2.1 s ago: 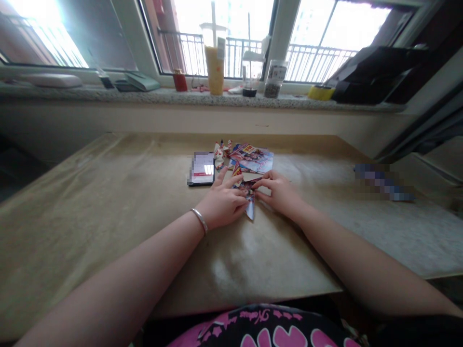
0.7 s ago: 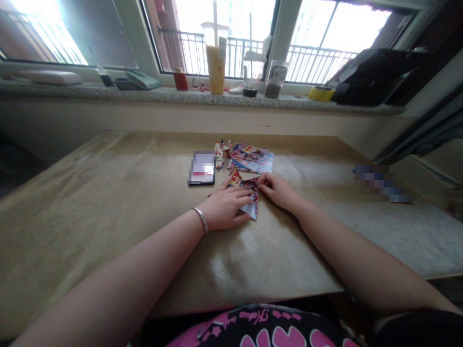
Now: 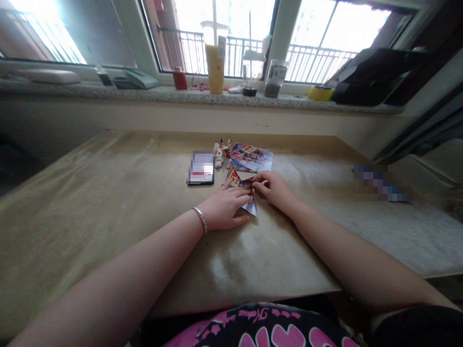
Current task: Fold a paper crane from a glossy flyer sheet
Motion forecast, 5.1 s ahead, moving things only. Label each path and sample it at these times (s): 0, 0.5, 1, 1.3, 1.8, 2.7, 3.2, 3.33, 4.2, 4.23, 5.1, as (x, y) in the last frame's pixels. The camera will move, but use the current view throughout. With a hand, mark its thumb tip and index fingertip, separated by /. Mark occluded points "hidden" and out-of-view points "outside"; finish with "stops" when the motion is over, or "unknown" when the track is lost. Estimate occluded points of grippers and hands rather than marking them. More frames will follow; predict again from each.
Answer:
left hand: (250, 219)/(254, 205) (249, 219)/(256, 206) (248, 218)/(254, 207) (249, 217)/(257, 210) (249, 216)/(256, 210) (250, 217)/(258, 178) (252, 213)/(257, 174) (249, 208)/(258, 174) (255, 206)/(242, 161) (254, 205)/(242, 161) (251, 193)/(253, 183)
right hand: (253, 184)/(252, 183) (255, 180)/(259, 178) (257, 178)/(261, 186) (254, 181)/(258, 190) (253, 186)/(259, 191) (251, 192)/(254, 193) (253, 190)/(254, 191) (253, 189)/(255, 191) (257, 189)/(252, 181) (256, 190)/(251, 181) (256, 183)/(255, 181)

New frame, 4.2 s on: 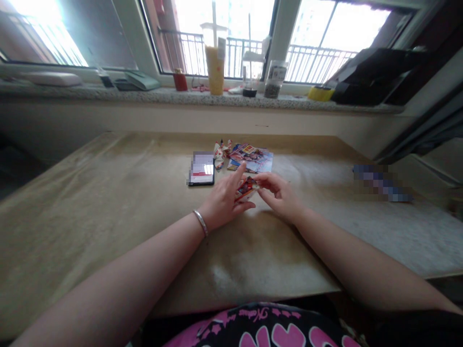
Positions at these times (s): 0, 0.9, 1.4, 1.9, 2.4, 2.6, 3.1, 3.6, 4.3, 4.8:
left hand: (255, 206)/(242, 162) (251, 193)/(253, 184) (250, 191)/(250, 184) (248, 189)/(248, 187) (244, 186)/(242, 187) (244, 189)/(243, 190) (247, 192)/(242, 193) (248, 192)/(241, 197) (247, 194)/(242, 200) (245, 192)/(238, 197)
right hand: (257, 190)/(252, 182) (257, 184)/(256, 181) (253, 189)/(251, 188) (253, 189)/(250, 188) (256, 185)/(254, 185) (253, 189)/(253, 190) (253, 191)/(252, 194) (252, 193)/(250, 195) (251, 196)/(248, 197) (257, 190)/(254, 191)

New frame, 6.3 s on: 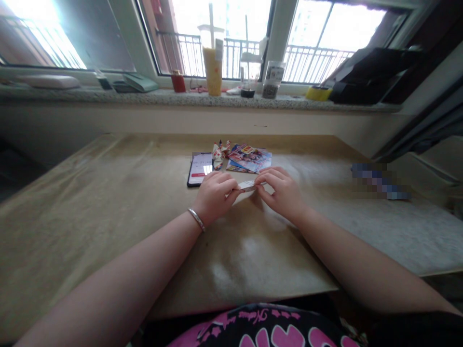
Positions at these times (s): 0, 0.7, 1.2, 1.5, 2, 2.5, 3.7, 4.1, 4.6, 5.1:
folded glossy flyer sheet: (246, 186) (248, 185) (248, 184) (247, 178) (246, 174) (247, 176) (246, 180) (245, 183) (244, 180) (244, 179)
left hand: (243, 188)/(235, 194) (239, 185)/(247, 189) (240, 185)/(247, 183) (240, 185)/(240, 167) (236, 183)/(229, 161) (236, 183)/(228, 153) (239, 187)/(240, 185) (241, 191)/(242, 186) (244, 193)/(244, 187) (246, 194)/(244, 181)
right hand: (259, 185)/(256, 186) (250, 195)/(250, 190) (257, 190)/(251, 190) (265, 180)/(260, 180) (260, 174)/(265, 176) (256, 183)/(258, 178) (255, 183)/(256, 185) (253, 184)/(253, 186) (245, 189)/(247, 185) (243, 191)/(246, 185)

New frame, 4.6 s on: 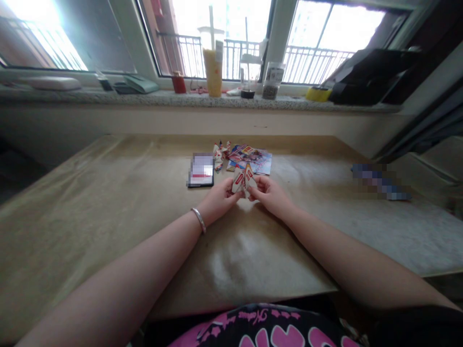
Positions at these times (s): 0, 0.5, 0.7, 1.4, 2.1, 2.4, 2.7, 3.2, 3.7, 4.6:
folded glossy flyer sheet: (244, 181) (244, 179) (244, 180) (244, 182) (244, 184) (245, 188) (244, 190) (244, 192) (244, 195) (246, 195)
left hand: (245, 193)/(244, 188) (246, 194)/(244, 182) (246, 195)/(245, 189) (245, 196)/(243, 198) (245, 186)/(243, 186) (248, 189)/(240, 190) (245, 187)/(240, 186) (244, 186)/(242, 185) (246, 190)/(244, 191) (249, 190)/(244, 190)
right hand: (245, 189)/(247, 186) (243, 192)/(246, 186) (243, 192)/(247, 186) (242, 199)/(243, 187) (243, 189)/(244, 187) (247, 188)/(249, 187) stops

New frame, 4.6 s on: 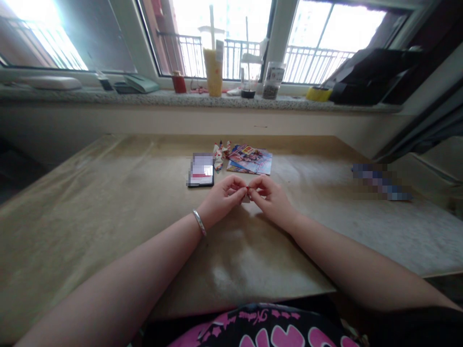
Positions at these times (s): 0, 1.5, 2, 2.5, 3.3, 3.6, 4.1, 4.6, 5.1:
left hand: (249, 190)/(245, 190) (247, 191)/(244, 186) (240, 193)/(245, 185) (237, 195)/(243, 181) (238, 199)/(243, 198) stops
right hand: (249, 191)/(251, 192) (245, 187)/(249, 183) (247, 193)/(244, 182) (248, 195)/(245, 182) (242, 205)/(242, 190) (242, 209)/(242, 190) (243, 206)/(242, 190) (243, 207)/(241, 190) (248, 195)/(239, 188)

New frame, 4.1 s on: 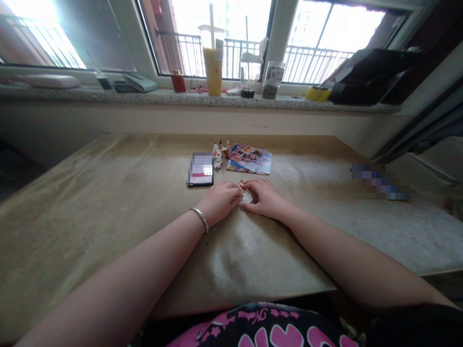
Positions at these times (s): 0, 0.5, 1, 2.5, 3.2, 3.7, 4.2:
left hand: (239, 199)/(242, 199) (239, 199)/(242, 197) (238, 199)/(241, 197) (238, 197)/(240, 194) (235, 195)/(238, 194) (234, 199)/(239, 199) (230, 205)/(236, 201)
right hand: (242, 205)/(242, 189) (243, 206)/(241, 189) (248, 194)/(239, 187) (246, 192)/(240, 186) (249, 197)/(241, 196) (250, 197)/(241, 198) (253, 197)/(248, 201)

